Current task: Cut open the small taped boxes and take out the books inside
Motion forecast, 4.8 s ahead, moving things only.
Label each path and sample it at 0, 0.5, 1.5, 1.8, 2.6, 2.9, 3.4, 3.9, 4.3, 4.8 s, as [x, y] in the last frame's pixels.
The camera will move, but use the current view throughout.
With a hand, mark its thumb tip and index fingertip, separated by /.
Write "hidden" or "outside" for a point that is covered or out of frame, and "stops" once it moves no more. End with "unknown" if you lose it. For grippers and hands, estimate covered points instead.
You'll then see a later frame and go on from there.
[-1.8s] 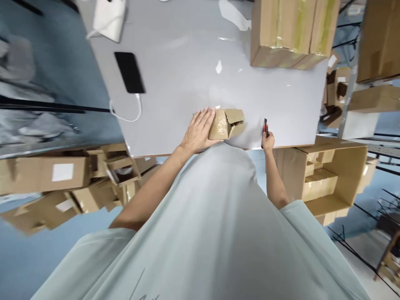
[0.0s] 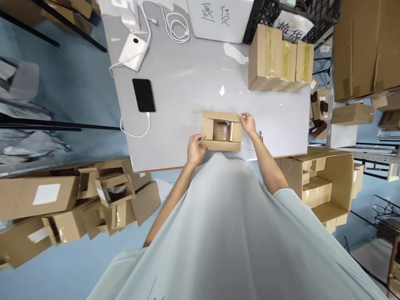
small cardboard box with slit tape: [221, 131] [222, 121] stops
small peach picture book: hidden hidden [216, 130] [217, 129] [227, 144] [222, 139] [225, 137] [235, 140] [232, 141] [229, 139]
left hand: [206, 147]/[205, 138] [227, 138]/[226, 134] [206, 132]/[203, 137] [204, 133]/[202, 139] [217, 138]/[218, 142] [216, 140]/[214, 138] [222, 141]/[215, 141] [225, 144]/[218, 135] [225, 146]/[219, 144] [232, 148]/[225, 147]
right hand: [236, 111]/[239, 115] [274, 84]/[266, 86] [232, 135]/[230, 135] [238, 129]/[230, 133] [232, 147]/[230, 147] [238, 143]/[237, 136] [231, 147]/[232, 139] [238, 144]/[241, 143] [236, 145]/[240, 143] [224, 153]/[227, 144]

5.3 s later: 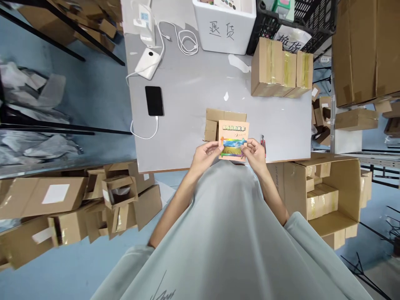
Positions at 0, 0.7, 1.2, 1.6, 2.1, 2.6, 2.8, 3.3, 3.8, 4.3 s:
small peach picture book: [233, 140] [235, 132] [236, 139] [229, 134] [228, 135] [230, 139] [223, 143] [230, 139] [229, 137] [228, 131]
left hand: [226, 146]/[223, 144] [238, 146]/[234, 146] [225, 138]/[222, 136] [223, 136]/[221, 137] [233, 150]/[236, 147] [224, 139]/[221, 137] [221, 137]/[218, 136] [223, 139]/[216, 128] [219, 132]/[219, 134] [223, 133]/[217, 119]
right hand: [240, 144]/[242, 145] [230, 145]/[233, 139] [243, 138]/[238, 136] [241, 134]/[242, 128] [234, 139]/[227, 138] [243, 136]/[233, 137] [239, 141]/[231, 137] [244, 137]/[241, 129] [244, 132]/[239, 138] [240, 132]/[238, 126]

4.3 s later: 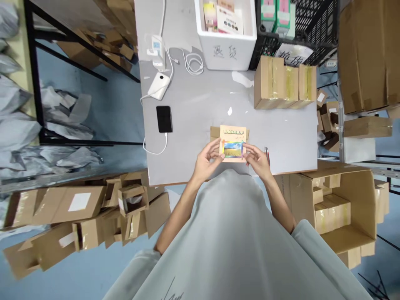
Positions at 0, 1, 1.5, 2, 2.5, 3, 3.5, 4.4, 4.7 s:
small cardboard box with slit tape: [226, 136] [226, 136] [226, 136] [207, 167] [119, 218] [65, 259] [43, 275] [101, 231] [101, 231]
small peach picture book: [233, 144] [220, 19] stops
left hand: [226, 156]/[221, 140] [191, 8]/outside unknown
right hand: [242, 154]/[241, 145] [245, 27]/[244, 32] [252, 154]/[248, 154] [233, 161]/[228, 157] [133, 213]/[144, 195] [20, 285]/[58, 248] outside outside/[5, 295] outside/[32, 272]

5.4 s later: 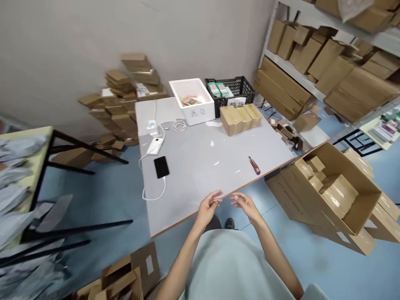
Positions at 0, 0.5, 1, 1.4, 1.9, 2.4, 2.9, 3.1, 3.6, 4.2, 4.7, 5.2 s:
small taped cardboard box with white label: [253, 114] [253, 114] [253, 114] [249, 112] [254, 115] [255, 146] [217, 170] [220, 168] [219, 168] [219, 168] [225, 166] [222, 162]
left hand: [218, 203]/[221, 193] [231, 164]/[233, 160] [238, 145]/[238, 143] [254, 131]/[253, 131] [251, 135]/[249, 135] [230, 156]/[230, 155] [208, 177]/[206, 175] [210, 180]/[208, 177] [205, 177]/[205, 177] [206, 178]/[206, 178] [211, 168]/[208, 169] [214, 174]/[210, 172]
right hand: [234, 195]/[231, 195] [245, 158]/[244, 162] [253, 131]/[254, 131] [246, 120]/[250, 116] [253, 122]/[257, 118] [259, 156]/[262, 148] [235, 173]/[224, 166] [235, 171]/[231, 159] [234, 172]/[232, 165] [233, 171]/[231, 167] [236, 160]/[238, 161] [234, 160]/[235, 159]

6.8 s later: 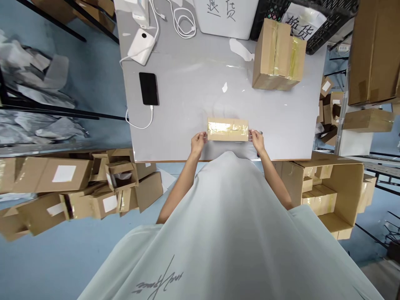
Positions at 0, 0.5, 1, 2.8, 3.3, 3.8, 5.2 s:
small taped cardboard box with white label: [227, 129] [227, 130] [226, 127] [228, 134] [235, 133] [240, 132] [230, 134]
left hand: [205, 132]/[207, 134] [213, 142]/[212, 136] [211, 136]/[209, 133] [213, 137]/[210, 133] [211, 131]/[213, 135] [226, 134]/[224, 132] [222, 138]/[219, 140]
right hand: [251, 129]/[246, 132] [242, 142]/[241, 139] [241, 136]/[241, 135] [244, 137]/[245, 133] [255, 134]/[255, 133] [244, 136]/[246, 127] [236, 149]/[239, 142]

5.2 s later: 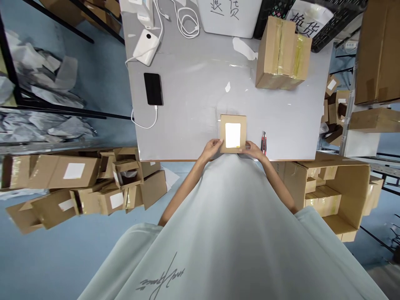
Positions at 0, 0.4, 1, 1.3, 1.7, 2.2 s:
left hand: [224, 138]/[221, 140] [220, 114]/[224, 119] [224, 137]/[220, 132] [223, 131]/[221, 128] [216, 125]/[224, 132] [223, 140]/[220, 132]

